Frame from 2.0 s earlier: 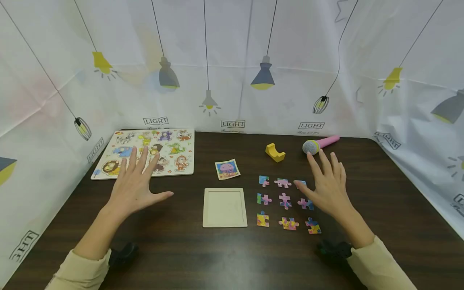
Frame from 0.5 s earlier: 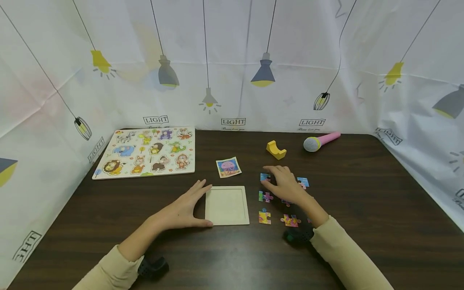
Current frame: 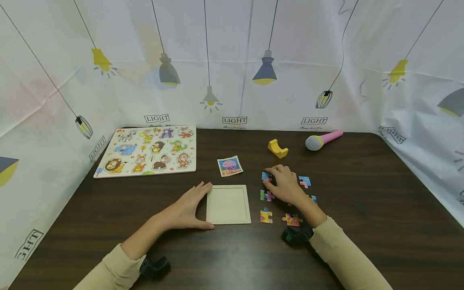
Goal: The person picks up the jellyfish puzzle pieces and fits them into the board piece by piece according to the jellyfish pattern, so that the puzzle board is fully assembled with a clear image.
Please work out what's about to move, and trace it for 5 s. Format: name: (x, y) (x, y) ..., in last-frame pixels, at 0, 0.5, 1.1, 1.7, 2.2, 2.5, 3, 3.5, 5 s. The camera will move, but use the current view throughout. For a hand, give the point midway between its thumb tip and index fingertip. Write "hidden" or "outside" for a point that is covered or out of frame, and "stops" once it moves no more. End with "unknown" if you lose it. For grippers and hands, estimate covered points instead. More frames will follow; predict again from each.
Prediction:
blue corner puzzle piece with pink patch: (266, 176) (266, 177) (267, 178) (264, 178) (254, 180) (246, 182) (228, 188) (222, 190) (216, 193)
right hand: (271, 174) (271, 175) (271, 176) (270, 174) (262, 175) (255, 177) (239, 183) (232, 184) (225, 190)

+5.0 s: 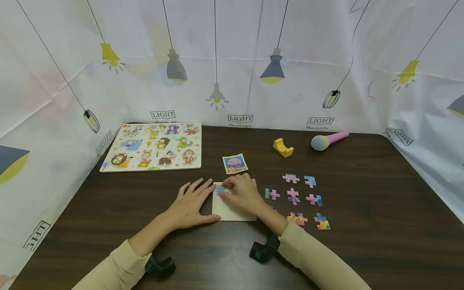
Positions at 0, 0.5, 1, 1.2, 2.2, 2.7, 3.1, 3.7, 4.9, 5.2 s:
right hand: (230, 188) (230, 189) (229, 189) (229, 189) (255, 174) (288, 166) (294, 169) (294, 175) stops

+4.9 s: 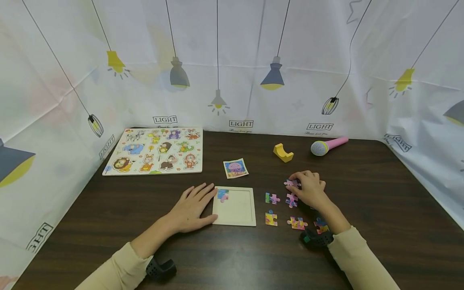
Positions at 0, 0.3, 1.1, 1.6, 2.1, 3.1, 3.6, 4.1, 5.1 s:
pink jellyfish head puzzle piece: (292, 184) (292, 183) (293, 179) (289, 176) (278, 178) (249, 186) (240, 189) (231, 193) (231, 194)
right hand: (295, 182) (295, 181) (295, 176) (294, 173) (283, 175) (258, 183) (248, 187) (243, 190) (241, 192)

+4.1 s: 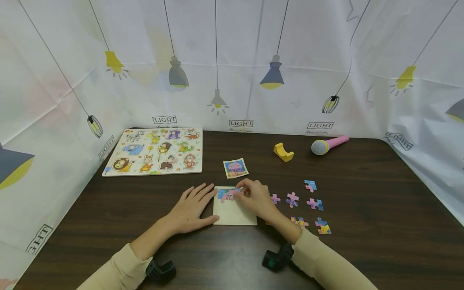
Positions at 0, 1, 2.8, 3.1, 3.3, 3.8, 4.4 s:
right hand: (243, 190) (241, 192) (243, 190) (245, 188) (249, 185) (276, 178) (305, 169)

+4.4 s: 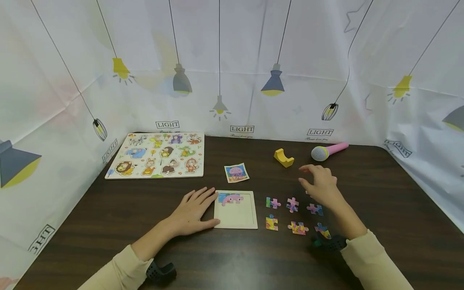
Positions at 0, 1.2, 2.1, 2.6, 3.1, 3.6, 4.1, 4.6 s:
blue corner puzzle piece with pink tab: (307, 192) (310, 190) (313, 189) (312, 189) (304, 189) (288, 189) (271, 194) (255, 196)
right hand: (305, 174) (317, 185) (317, 187) (317, 183) (307, 185) (294, 186) (279, 189) (263, 192)

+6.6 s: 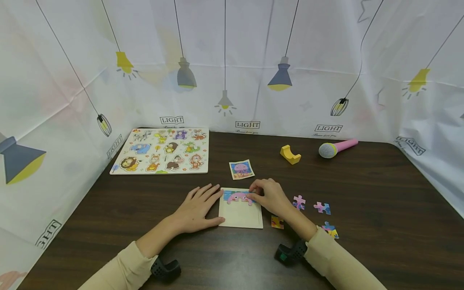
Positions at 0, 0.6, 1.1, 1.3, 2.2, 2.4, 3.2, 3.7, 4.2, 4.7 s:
right hand: (255, 193) (254, 193) (253, 193) (253, 192) (258, 188) (262, 187) (283, 194) (286, 199) (285, 197) (282, 193)

